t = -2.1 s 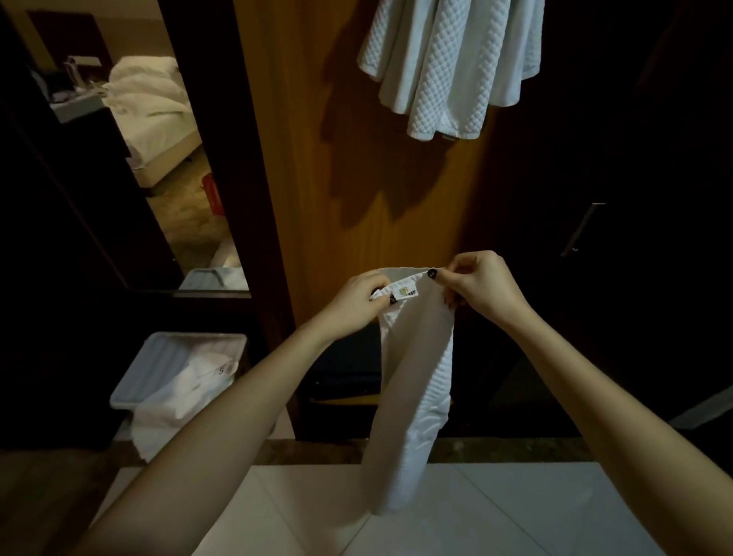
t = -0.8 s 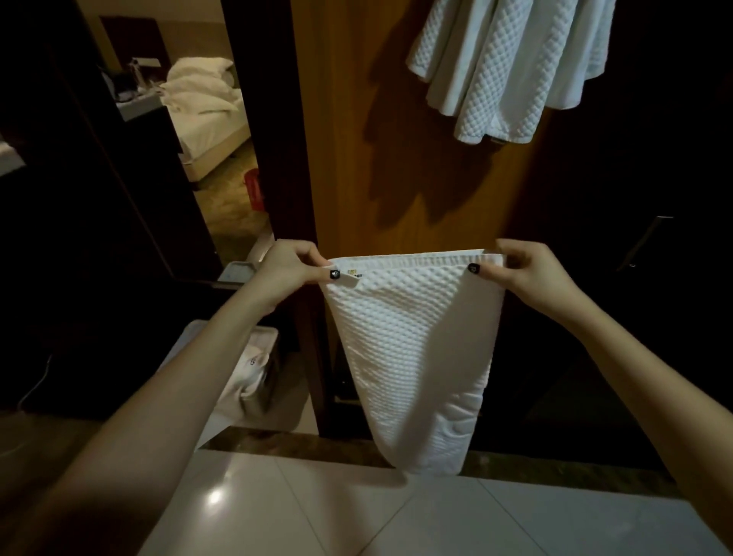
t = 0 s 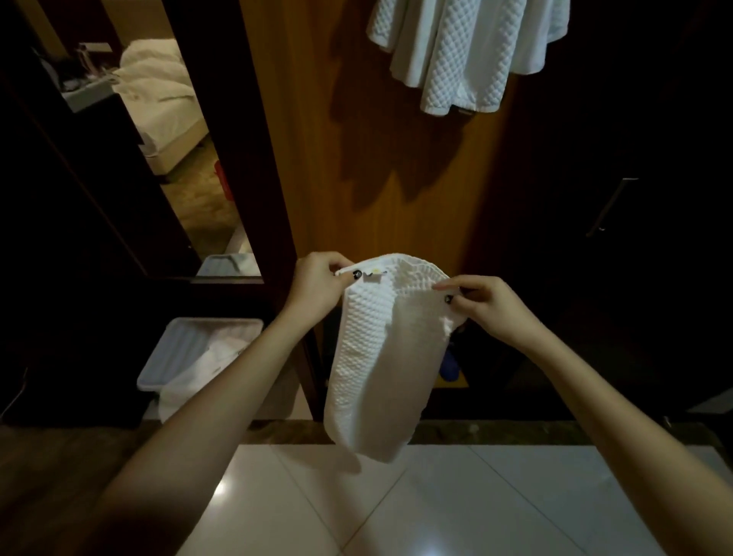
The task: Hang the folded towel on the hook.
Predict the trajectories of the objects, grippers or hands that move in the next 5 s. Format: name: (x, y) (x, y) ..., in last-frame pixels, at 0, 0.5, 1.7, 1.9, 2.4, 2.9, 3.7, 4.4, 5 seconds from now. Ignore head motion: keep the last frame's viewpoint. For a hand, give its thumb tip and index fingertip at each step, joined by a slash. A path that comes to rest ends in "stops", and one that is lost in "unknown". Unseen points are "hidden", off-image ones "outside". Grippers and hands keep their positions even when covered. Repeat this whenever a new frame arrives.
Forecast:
white waffle-textured towel with embossed logo: (386, 353) (384, 344) (371, 307) (373, 292) (411, 260) (398, 259) (455, 240) (438, 226) (418, 270)
left hand: (355, 270)/(358, 271) (377, 250)/(378, 237) (354, 201)/(356, 177) (344, 164)/(350, 138) (373, 127)/(375, 113) (334, 149)/(337, 137) (408, 213)/(410, 213) (426, 214)/(403, 233) (406, 171)/(389, 196)
right hand: (450, 296)/(431, 285) (398, 273)/(400, 267) (422, 237)/(426, 226) (415, 189)/(432, 194) (456, 83)/outside (452, 132)/(441, 85) (522, 82)/(519, 46) (500, 59)/(499, 22) (482, 129)/(532, 84)

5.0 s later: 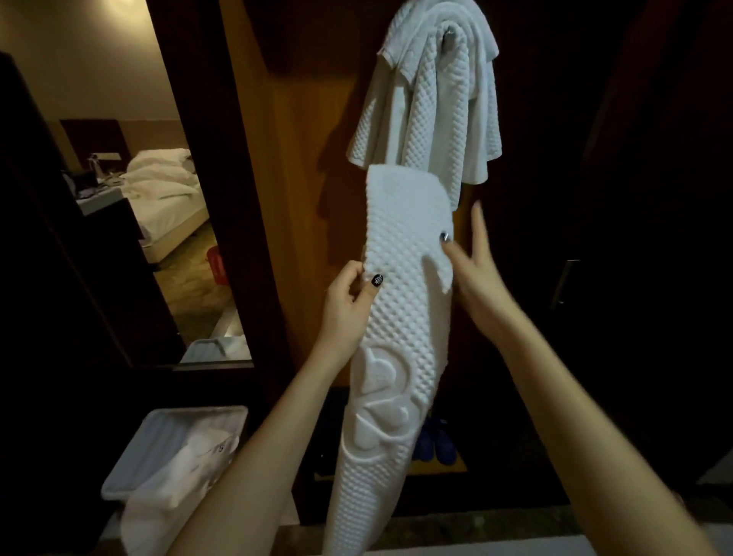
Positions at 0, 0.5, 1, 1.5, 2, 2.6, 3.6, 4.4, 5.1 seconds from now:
white waffle-textured towel with embossed logo: (397, 350) (390, 393) (414, 363) (437, 372) (444, 360) (442, 347) (464, 326) (411, 296) (404, 66)
left hand: (381, 270)/(369, 288) (372, 271)/(365, 277) (373, 335)/(381, 330) (400, 341)/(403, 334) (396, 334)/(408, 350) (420, 381)/(395, 382) (426, 401)/(395, 410) (361, 325)/(364, 328) (331, 75)/(334, 94)
right hand: (436, 236)/(471, 202) (415, 316)/(434, 274) (449, 283)/(451, 245) (463, 279)/(461, 246) (472, 274)/(469, 242) (469, 252)/(472, 220) (511, 220)/(517, 195) (514, 205)/(538, 190) (567, 8)/outside

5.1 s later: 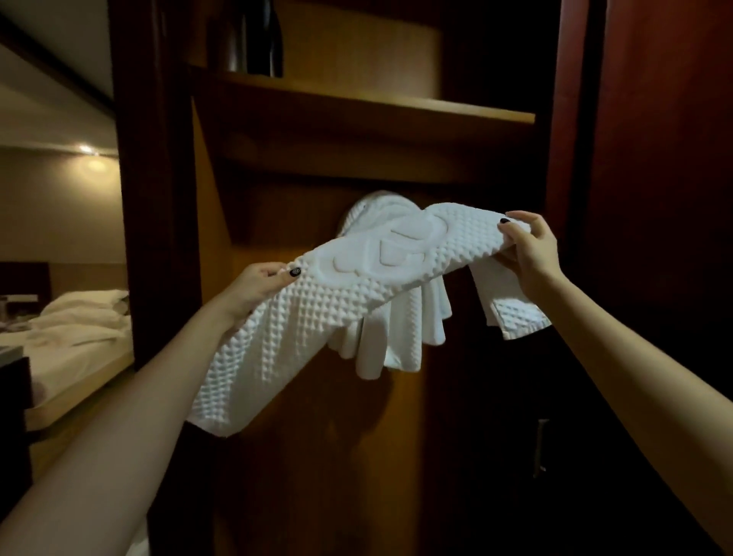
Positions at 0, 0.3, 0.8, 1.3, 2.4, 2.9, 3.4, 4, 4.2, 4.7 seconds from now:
white waffle-textured towel with embossed logo: (372, 261) (376, 196) (386, 195) (391, 199) (401, 199) (398, 199) (397, 200) (404, 200) (405, 201) (352, 319)
left hand: (304, 269)/(305, 282) (306, 203)/(310, 208) (326, 194)/(330, 202) (339, 242)/(342, 250) (354, 219)/(351, 209) (366, 225)/(359, 202) (371, 237)/(356, 222) (366, 310)/(362, 293) (371, 317)/(357, 306) (289, 520)/(263, 491)
right hand: (500, 227)/(503, 217) (472, 183)/(474, 178) (456, 196)/(454, 197) (434, 251)/(437, 250) (434, 313)/(436, 311) (416, 217)/(421, 189) (418, 212)/(411, 204) (429, 318)/(420, 297) (424, 323)/(426, 304) (341, 497)/(350, 469)

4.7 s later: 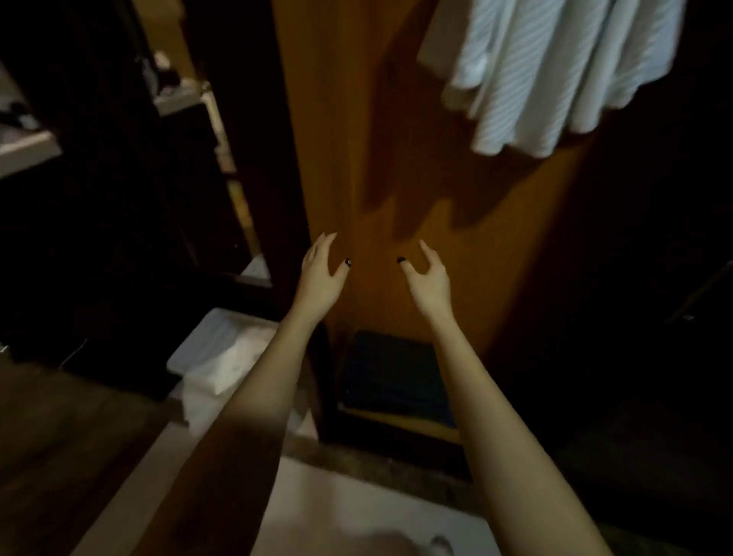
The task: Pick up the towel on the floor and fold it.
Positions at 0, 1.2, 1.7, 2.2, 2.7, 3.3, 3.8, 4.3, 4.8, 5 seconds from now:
white towel with blue flower logo: (227, 369) (227, 369) (227, 363) (231, 366) (173, 345) (119, 347) (91, 382) (175, 408) (276, 398) (298, 404)
left hand: (349, 259)/(333, 231) (180, 337)/(179, 333) (215, 369)/(214, 365) (228, 368)/(225, 371) (146, 317)/(146, 319) (30, 273)/(34, 280) (12, 313)/(29, 305) (141, 348)/(158, 338) (242, 346)/(250, 342) (274, 346)/(281, 341)
right hand: (400, 258)/(421, 240) (211, 333)/(218, 328) (238, 357)/(244, 354) (245, 361)/(247, 362) (172, 317)/(176, 320) (156, 351)/(158, 353) (118, 343)/(127, 338) (183, 336)/(171, 332) (286, 347)/(292, 343) (323, 375)/(334, 373)

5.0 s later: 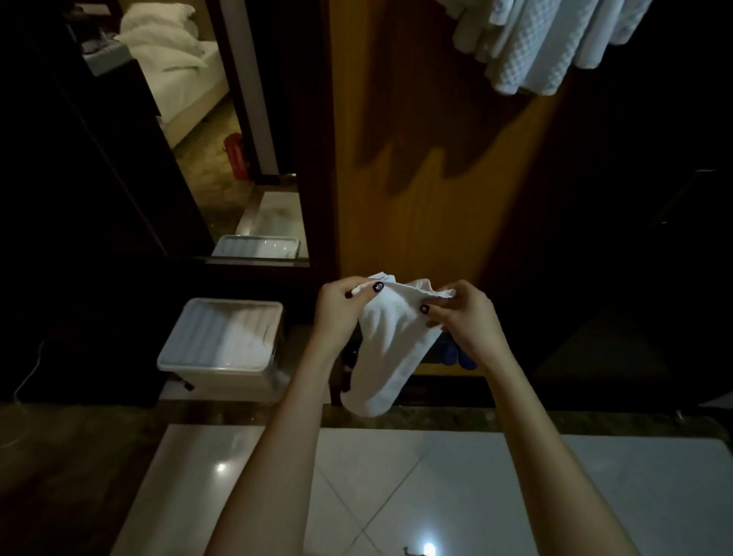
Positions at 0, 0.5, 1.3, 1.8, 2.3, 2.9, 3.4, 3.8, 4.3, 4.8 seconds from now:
white towel with blue flower logo: (389, 342) (451, 380) (466, 399) (493, 415) (577, 413) (521, 348) (513, 342) (543, 359) (546, 365) (531, 335)
left hand: (377, 288)/(386, 281) (444, 292)/(444, 294) (449, 322)/(450, 324) (419, 339)/(427, 337) (459, 312)/(456, 321) (464, 194)/(467, 199) (497, 215)/(513, 209) (543, 220)/(542, 207) (551, 201)/(558, 201) (516, 196)/(516, 177)
right hand: (426, 306)/(436, 302) (494, 333)/(490, 324) (515, 376)/(510, 355) (531, 313)/(558, 331) (605, 286)/(636, 293) (624, 232)/(651, 257) (572, 252)/(562, 252) (555, 234)/(563, 233) (552, 212)/(551, 214) (577, 225)/(592, 227)

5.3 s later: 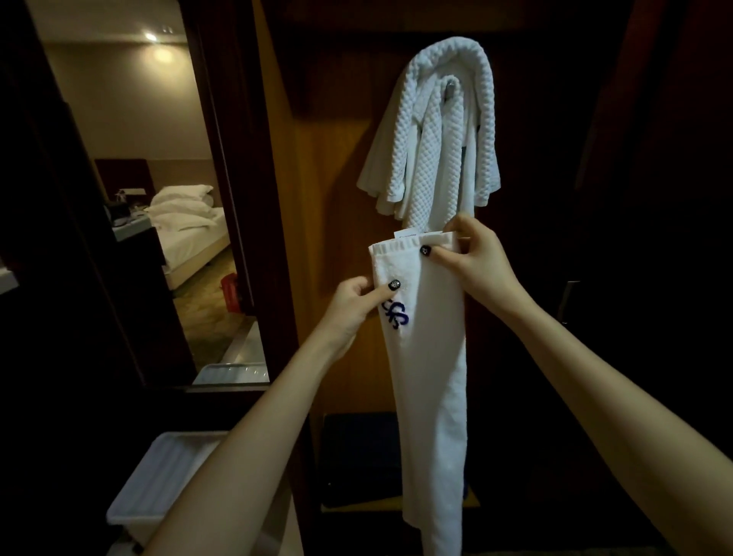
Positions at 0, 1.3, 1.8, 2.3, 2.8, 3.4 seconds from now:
white towel with blue flower logo: (429, 378) (415, 359) (417, 348) (418, 337) (399, 324) (416, 346)
left hand: (397, 286)/(396, 281) (390, 331)/(390, 328) (380, 312)/(384, 302) (391, 308)/(402, 306) (365, 298)/(370, 307) (395, 367)/(384, 349)
right hand: (426, 247)/(444, 245) (435, 258)/(427, 227) (438, 243)/(431, 207) (438, 228)/(433, 193) (436, 210)/(432, 175) (455, 220)/(454, 190)

